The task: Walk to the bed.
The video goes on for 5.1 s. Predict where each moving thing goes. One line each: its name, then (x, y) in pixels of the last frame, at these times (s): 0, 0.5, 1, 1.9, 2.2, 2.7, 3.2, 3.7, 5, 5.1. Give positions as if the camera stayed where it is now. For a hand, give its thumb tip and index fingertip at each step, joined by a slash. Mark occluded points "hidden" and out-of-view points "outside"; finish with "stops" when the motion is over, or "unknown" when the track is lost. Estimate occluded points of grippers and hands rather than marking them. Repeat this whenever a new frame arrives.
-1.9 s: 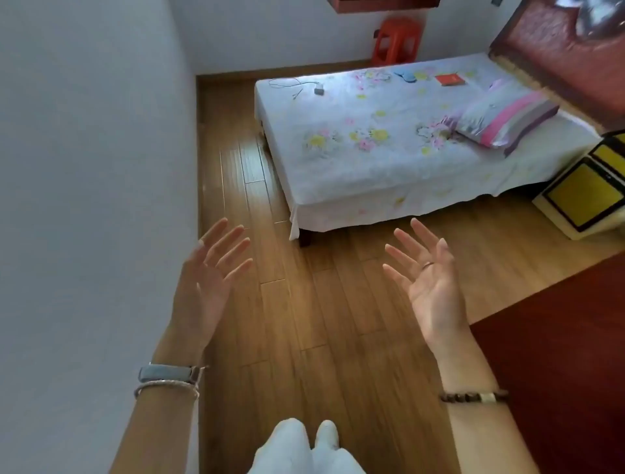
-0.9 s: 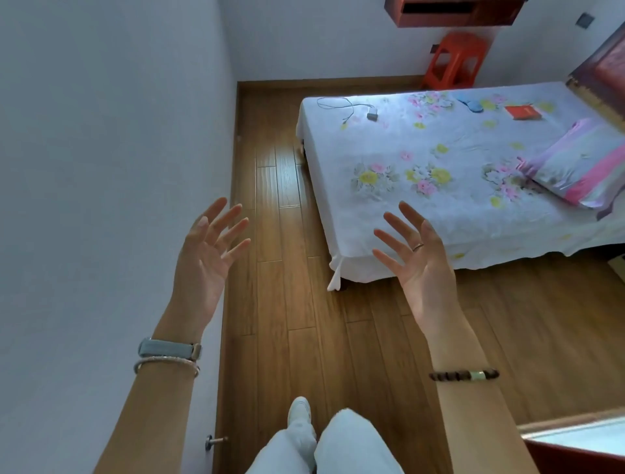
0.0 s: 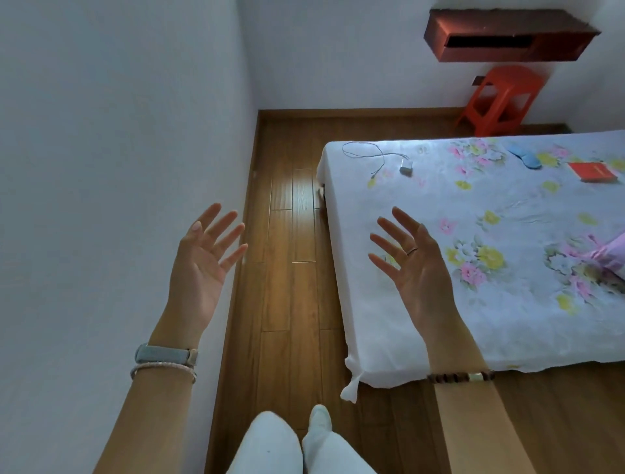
left hand: (201, 225)/(221, 204) (211, 130)/(226, 123) (218, 72)/(233, 72) outside outside outside outside outside outside outside
right hand: (417, 226)/(392, 210) (371, 133)/(354, 125) (343, 82)/(332, 79) (353, 14)/(347, 15) (347, 3)/(342, 4) outside outside outside (505, 12)/(511, 11) (516, 14)/(521, 12)

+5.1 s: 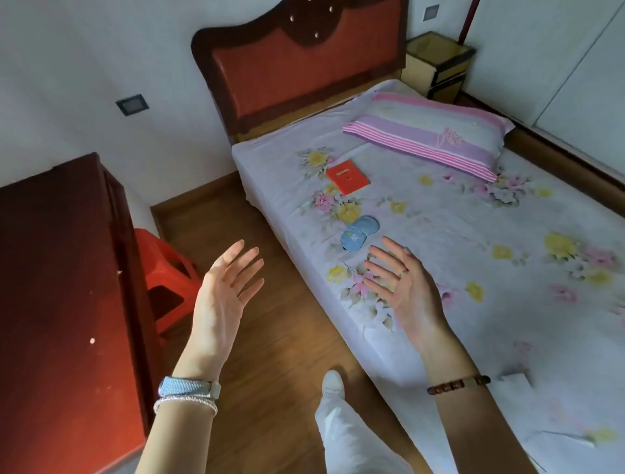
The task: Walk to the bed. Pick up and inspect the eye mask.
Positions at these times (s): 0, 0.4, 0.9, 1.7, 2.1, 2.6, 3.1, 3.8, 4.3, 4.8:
blue eye mask: (359, 233) (359, 233) (359, 233) (359, 233) (358, 231) (366, 217) (379, 155) (365, 139) (384, 130) (377, 143)
left hand: (221, 258)/(243, 242) (259, 191)/(278, 184) (298, 145)/(313, 145) (341, 203)/(346, 200) (355, 220)/(356, 218) (366, 211)/(367, 206) (367, 148)/(371, 148) (367, 128)/(378, 135) (370, 123)/(384, 136) (376, 140)/(378, 136)
right hand: (401, 249)/(380, 239) (402, 194)/(385, 187) (406, 167)/(395, 162) (386, 206)/(382, 208) (378, 224)/(376, 224) (373, 214)/(376, 212) (383, 152)/(388, 147) (362, 145)/(362, 141) (397, 124)/(400, 131) (389, 141)/(402, 143)

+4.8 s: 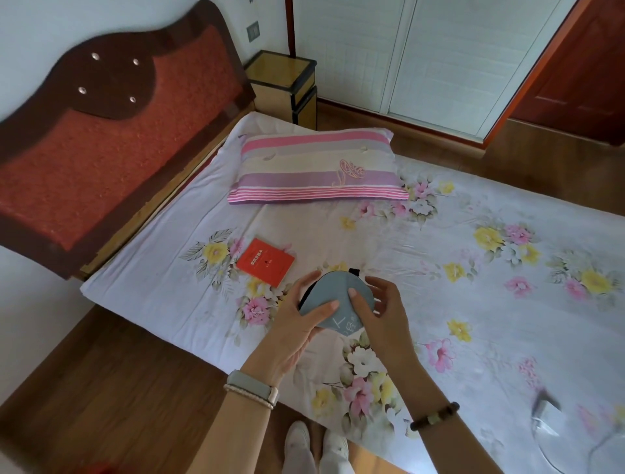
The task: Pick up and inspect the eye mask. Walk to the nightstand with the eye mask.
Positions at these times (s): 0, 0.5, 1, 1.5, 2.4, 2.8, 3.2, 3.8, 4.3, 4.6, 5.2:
blue eye mask: (338, 302) (344, 311) (370, 322) (434, 348) outside outside outside hidden hidden hidden outside
left hand: (338, 306)/(325, 275) (348, 309)/(327, 286) (365, 325)/(357, 309) (435, 334)/(421, 322) outside outside unknown
right hand: (351, 290)/(365, 278) (362, 306)/(368, 291) (388, 307)/(384, 298) (466, 340)/(459, 328) outside outside unknown

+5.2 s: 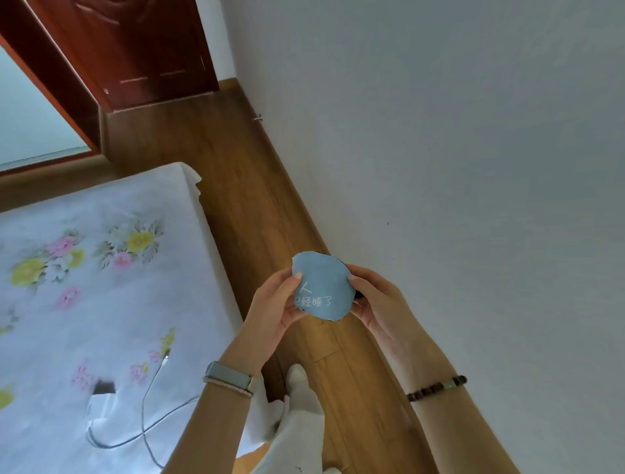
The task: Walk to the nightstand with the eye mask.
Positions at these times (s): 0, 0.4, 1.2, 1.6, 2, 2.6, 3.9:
blue eye mask: (323, 285) (268, 182) (196, 59) (160, 33) (122, 5) outside outside
left hand: (300, 278)/(306, 268) (245, 176)/(249, 168) (175, 52)/(178, 56) (141, 29)/(144, 28) outside outside outside
right hand: (349, 278)/(337, 269) (290, 174)/(281, 168) (210, 46)/(203, 49) (170, 24)/(164, 20) outside outside outside

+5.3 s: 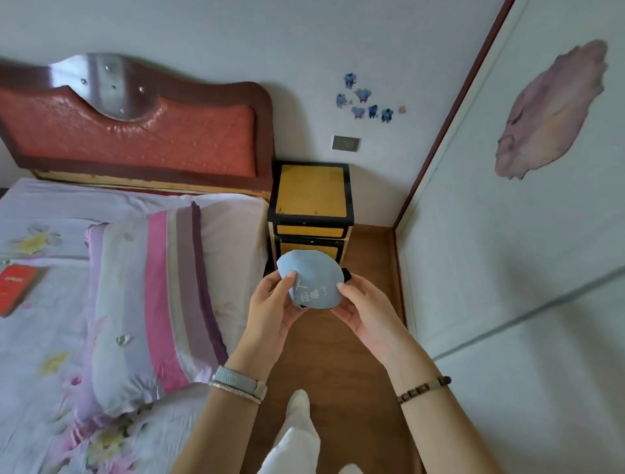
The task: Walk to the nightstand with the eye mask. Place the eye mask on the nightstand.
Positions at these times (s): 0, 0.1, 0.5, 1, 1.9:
blue eye mask: (311, 279) (310, 255) (310, 211) (320, 167) (301, 193)
left hand: (292, 274)/(295, 272) (291, 249)/(295, 250) (296, 202)/(293, 205) (311, 159)/(306, 164) (294, 189)/(288, 191)
right hand: (336, 284)/(336, 273) (332, 258)/(333, 248) (326, 211)/(331, 207) (330, 163)/(331, 165) (313, 185)/(312, 193)

